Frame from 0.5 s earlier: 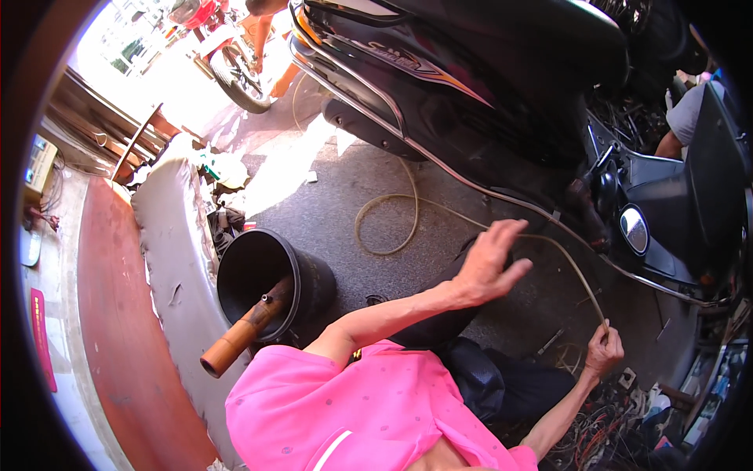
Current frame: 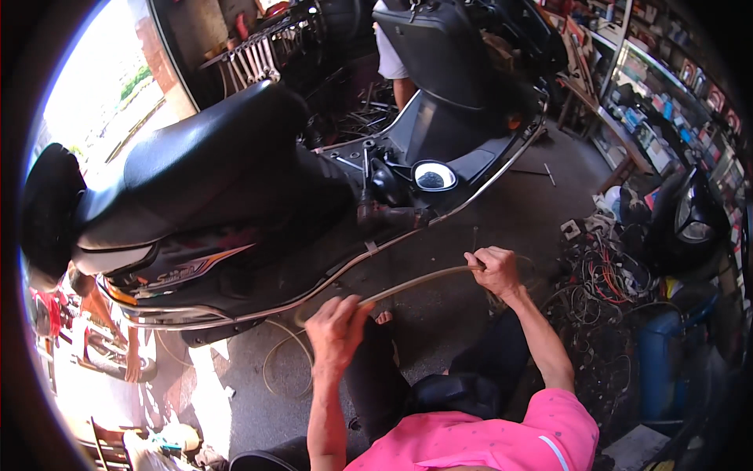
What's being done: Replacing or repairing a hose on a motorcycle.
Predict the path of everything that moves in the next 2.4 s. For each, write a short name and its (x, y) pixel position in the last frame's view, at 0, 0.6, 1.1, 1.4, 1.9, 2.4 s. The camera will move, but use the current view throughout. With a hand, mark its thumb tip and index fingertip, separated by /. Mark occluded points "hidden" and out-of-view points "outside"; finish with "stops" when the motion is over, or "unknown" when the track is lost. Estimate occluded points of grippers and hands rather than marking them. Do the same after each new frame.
long translucent yellowish hose: (406, 284) (346, 318) (256, 327) (269, 311) (205, 356) (276, 329)
left hand: (367, 306)/(357, 304) (236, 380)/(227, 371) (203, 415)/(194, 411) (310, 361)/(279, 351) (391, 337)/(365, 320) (297, 322)/(320, 332)
right hand: (469, 253)/(481, 263) (451, 277)/(469, 284) (386, 273)/(411, 270) (289, 294)/(316, 268) (240, 342)/(240, 340) (395, 324)/(383, 294)

